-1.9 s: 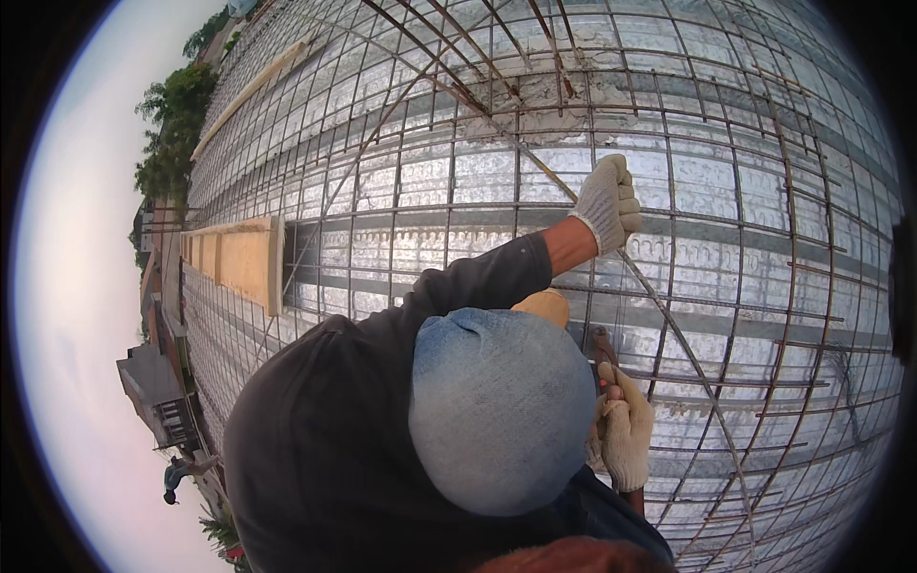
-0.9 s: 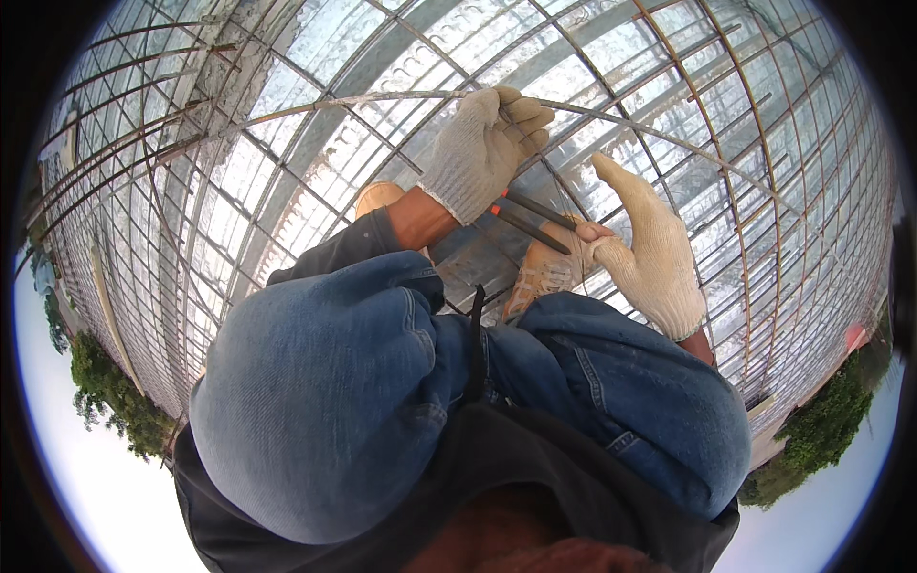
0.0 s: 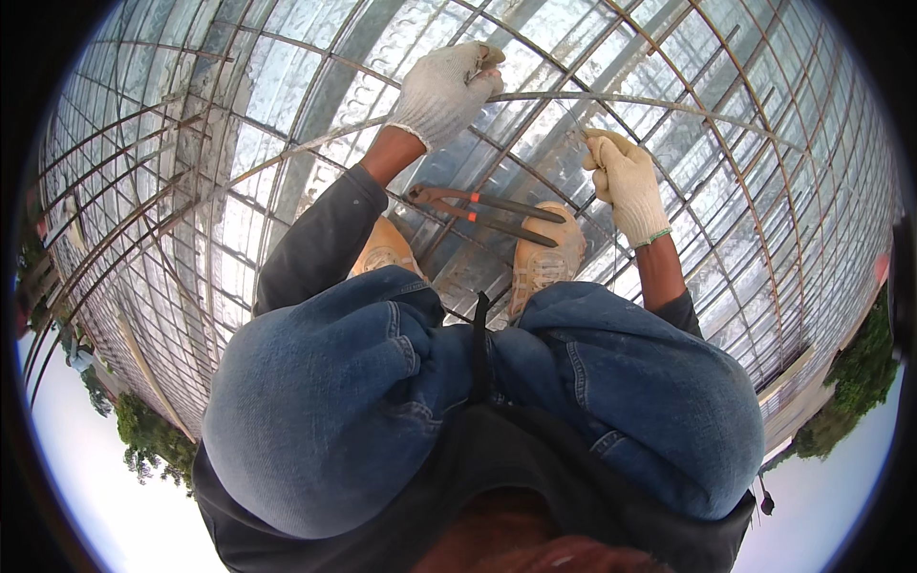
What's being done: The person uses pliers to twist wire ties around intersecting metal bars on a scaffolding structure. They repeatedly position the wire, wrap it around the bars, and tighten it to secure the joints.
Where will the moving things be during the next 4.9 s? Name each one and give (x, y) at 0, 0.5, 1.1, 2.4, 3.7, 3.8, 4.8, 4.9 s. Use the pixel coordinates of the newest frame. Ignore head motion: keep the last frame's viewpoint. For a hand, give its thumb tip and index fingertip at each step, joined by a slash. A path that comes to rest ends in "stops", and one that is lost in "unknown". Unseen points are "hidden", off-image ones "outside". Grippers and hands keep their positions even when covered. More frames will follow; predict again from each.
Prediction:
thin metal tie wire: (552, 112) (545, 94) (551, 102) (545, 107) (575, 79) (574, 74) (557, 83) (569, 82)
left hand: (498, 79)/(492, 61) (541, 73)/(538, 61) (541, 83)/(531, 79) (540, 111)/(554, 95) (561, 82)/(558, 74) (560, 80)/(559, 73) (544, 71)/(545, 51) (551, 68)/(556, 51)
right hand: (597, 144)/(583, 138) (568, 122)/(553, 120) (565, 120)/(550, 122) (555, 120)/(547, 121) (574, 121)/(561, 111) (574, 121)/(562, 111) (547, 101)/(574, 98) (565, 96)/(586, 106)

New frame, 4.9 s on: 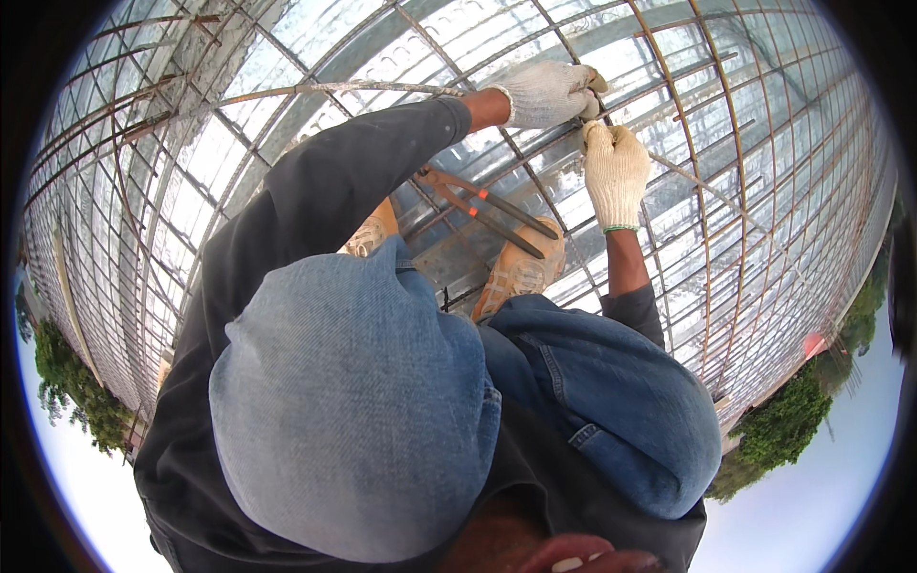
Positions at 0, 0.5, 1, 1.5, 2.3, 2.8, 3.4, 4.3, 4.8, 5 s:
rusty pliers with black and orange handles: (479, 203) (474, 202) (547, 191) (646, 172) (652, 168) (640, 160) (642, 162) (649, 178) (628, 187) (629, 173)
left hand: (584, 98)/(590, 83) (592, 99)/(599, 88) (578, 82)/(590, 74) (591, 94)/(601, 87) (596, 111)/(607, 99) (597, 104)/(608, 92) (599, 114)/(604, 100) (594, 115)/(603, 102) (594, 106)/(606, 97) (595, 111)/(607, 92)
right hand: (586, 126)/(598, 139) (490, 221)/(500, 169) (552, 232)/(549, 195) (666, 212)/(651, 156) (671, 188)/(658, 173) (631, 198)/(658, 200) (675, 200)/(683, 167) (660, 211)/(660, 188) (634, 215)/(634, 208) (641, 191)/(639, 197)

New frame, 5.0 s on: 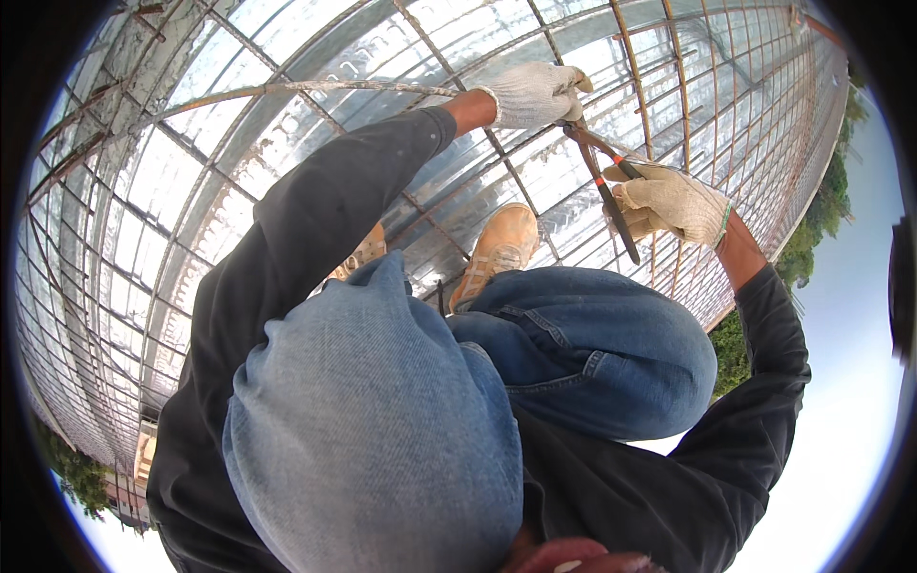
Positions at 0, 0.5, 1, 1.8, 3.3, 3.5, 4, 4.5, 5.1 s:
rusty pliers with black and orange handles: (606, 170) (627, 195) (627, 178) (644, 166) (641, 165) (629, 191) (596, 173) (598, 177) (539, 173)
thin metal tie wire: (570, 119) hidden hidden hidden hidden hidden (539, 164) (495, 162) hidden
left hand: (576, 111)/(584, 90) (620, 184)/(646, 168) (620, 175)/(630, 161) (649, 174)/(650, 149) (625, 172)/(645, 143) (617, 189)/(644, 166) (519, 180)/(537, 160) (493, 171)/(497, 147) (505, 155)/(505, 136)
right hand: (619, 189)/(609, 188) (613, 216)/(616, 201) (639, 209)/(652, 204) (669, 167)/(681, 152) (652, 190)/(669, 200) (628, 215)/(637, 236) (581, 203)/(582, 215) (568, 197)/(561, 204) (509, 208)/(501, 205)

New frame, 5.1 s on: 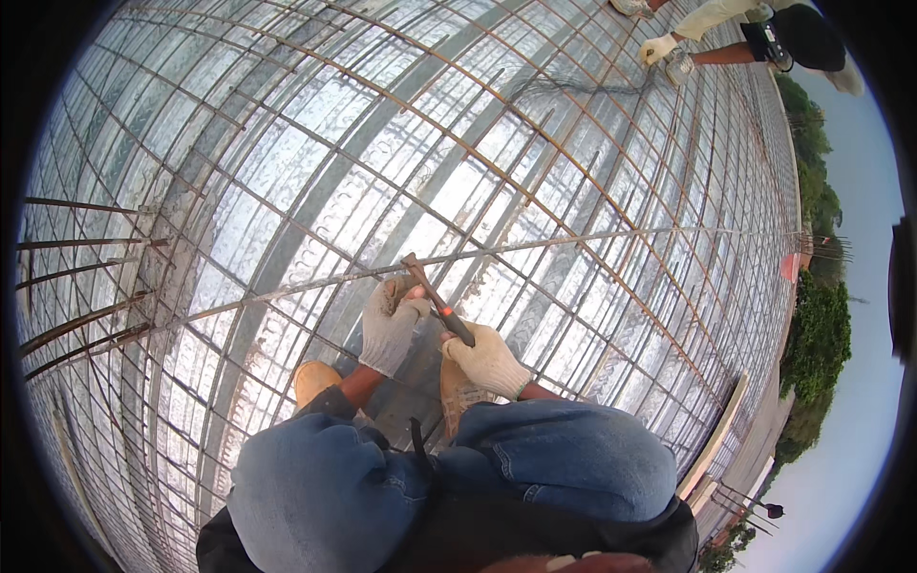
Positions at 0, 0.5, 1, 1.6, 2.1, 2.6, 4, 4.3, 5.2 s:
rusty pliers with black and orange handles: (441, 305) (447, 296) (438, 293) (426, 293) stops
thin metal tie wire: hidden hidden hidden (350, 308) (378, 319) (350, 300) (350, 282) (355, 275) (354, 243)
left hand: (420, 303)/(417, 287) (364, 307)/(364, 310) (205, 303)/(203, 299) (294, 296)/(299, 291) (363, 311)/(365, 306) (329, 303)/(316, 293) (341, 316)/(323, 297) (335, 310)/(321, 295) (364, 300)/(372, 304)
right hand: (446, 344)/(449, 344) (466, 341)/(453, 320) (497, 344)/(469, 319) (504, 289)/(508, 261) (400, 328)/(385, 313) (396, 317)/(381, 317) (382, 257)/(379, 253) (388, 252)/(387, 245) (377, 206)/(370, 201)

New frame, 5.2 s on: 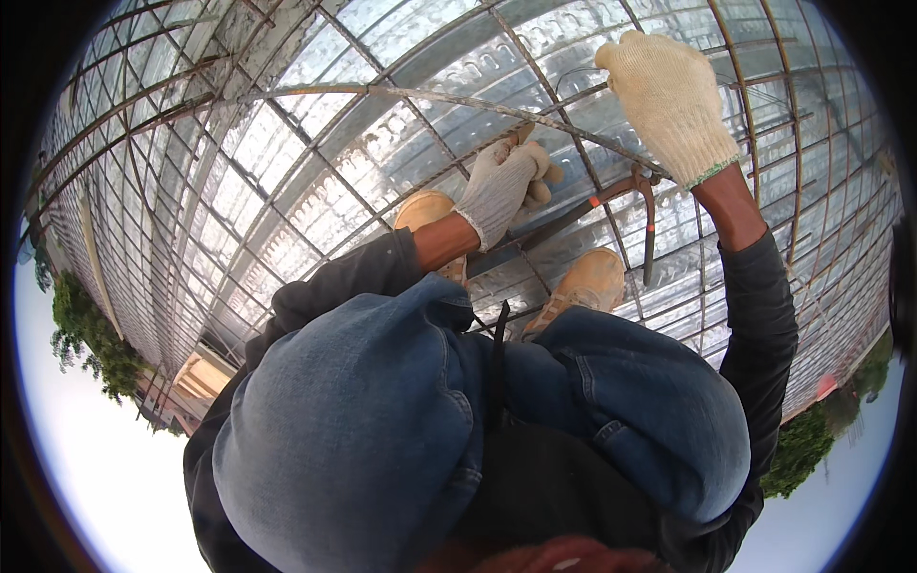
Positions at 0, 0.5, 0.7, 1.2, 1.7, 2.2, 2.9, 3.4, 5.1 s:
rusty pliers with black and orange handles: (619, 201) (619, 201) (619, 201) (619, 201) (619, 201) (619, 201) (619, 201) (619, 201) (602, 257)
thin metal tie wire: (566, 86) (543, 110) (547, 111) (557, 127) (559, 140) (561, 146) (559, 129) (551, 160) hidden
left hand: (542, 155)/(543, 160) (546, 145)/(551, 155) (549, 140)/(559, 148) (545, 129)/(554, 133) (537, 141)/(549, 154) (556, 138)/(557, 147) (539, 137)/(539, 158) (530, 174)/(541, 174) (536, 105)/(537, 94)
right hand: (621, 68)/(614, 56) (578, 85)/(571, 87) (574, 84)/(569, 85) (561, 155)/(567, 128) (561, 198)/(569, 161) (548, 215)/(559, 176) (572, 133)/(583, 123) (551, 140)/(567, 137) (625, 271)/(626, 285)

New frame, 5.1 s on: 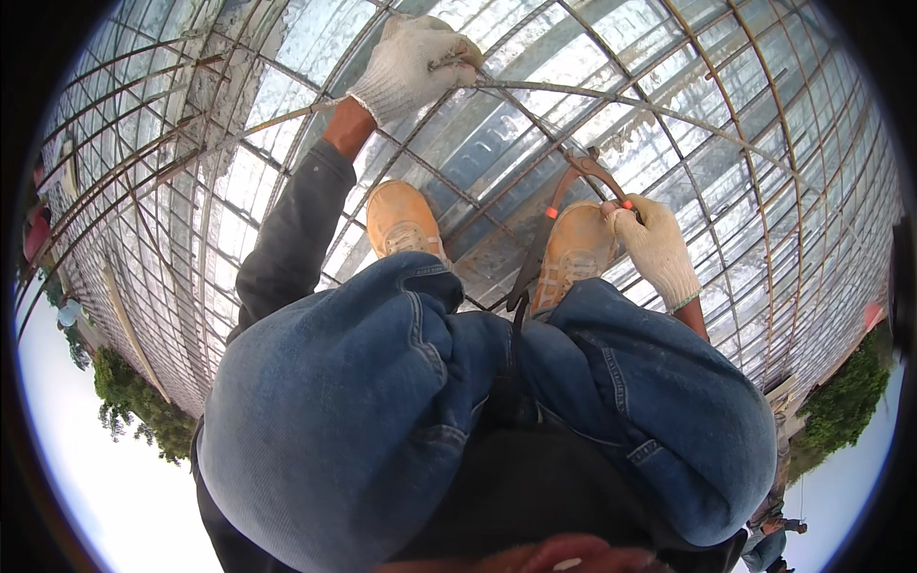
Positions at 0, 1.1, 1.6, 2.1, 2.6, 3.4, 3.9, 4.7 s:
rusty pliers with black and orange handles: (576, 198) (512, 166) (508, 148) (510, 153) (517, 150) (510, 153) (516, 151) (497, 156)
left hand: (468, 73)/(468, 63) (489, 148)/(481, 144) (500, 155)/(509, 147) (505, 134)/(530, 138) (527, 147)/(537, 140) (524, 135)/(535, 145) (526, 136)/(524, 159) (507, 99)/(533, 109)
right hand: (609, 211)/(620, 228) (549, 184)/(562, 223) (521, 149)/(521, 186) (511, 157)/(510, 192) (508, 151)/(507, 187) (502, 200)/(538, 158) (506, 195)/(518, 202) (519, 189)/(490, 223)

